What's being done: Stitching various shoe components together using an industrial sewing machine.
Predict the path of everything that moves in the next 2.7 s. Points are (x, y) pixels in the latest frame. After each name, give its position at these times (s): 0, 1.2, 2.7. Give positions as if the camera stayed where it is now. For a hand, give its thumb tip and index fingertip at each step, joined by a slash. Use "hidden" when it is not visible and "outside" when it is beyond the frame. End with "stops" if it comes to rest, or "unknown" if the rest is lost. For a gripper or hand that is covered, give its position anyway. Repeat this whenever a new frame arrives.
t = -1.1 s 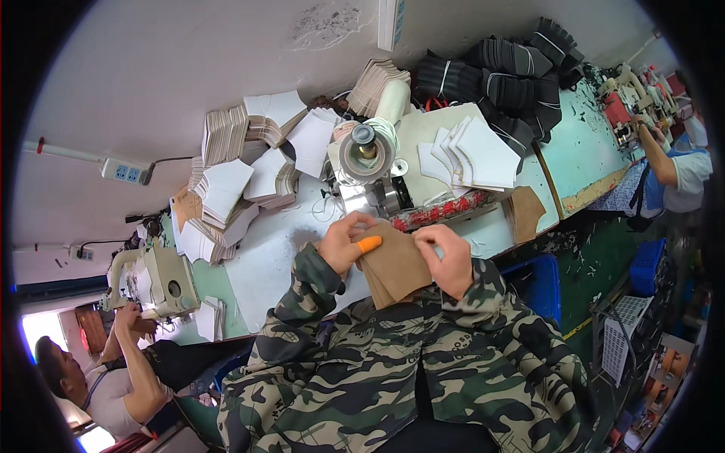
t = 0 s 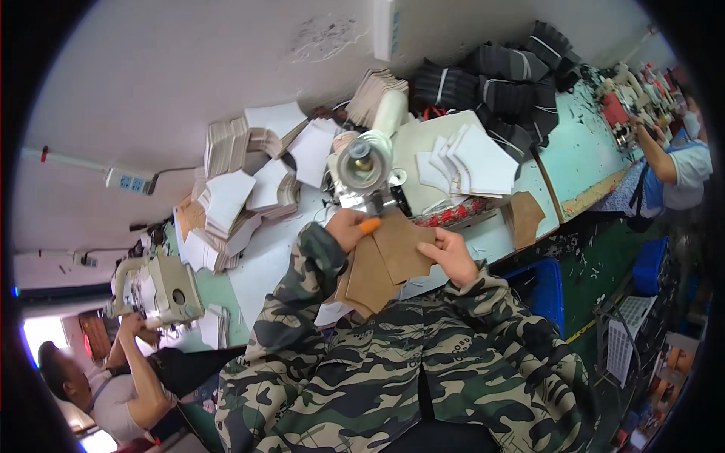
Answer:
stack of brown shoe pieces: (368, 281) (376, 270) (348, 294)
left hand: (375, 225)/(366, 230) (367, 220)/(361, 235) (333, 292)/(318, 281)
right hand: (422, 245)/(415, 237) (434, 234)/(430, 226) (404, 263)/(403, 245)

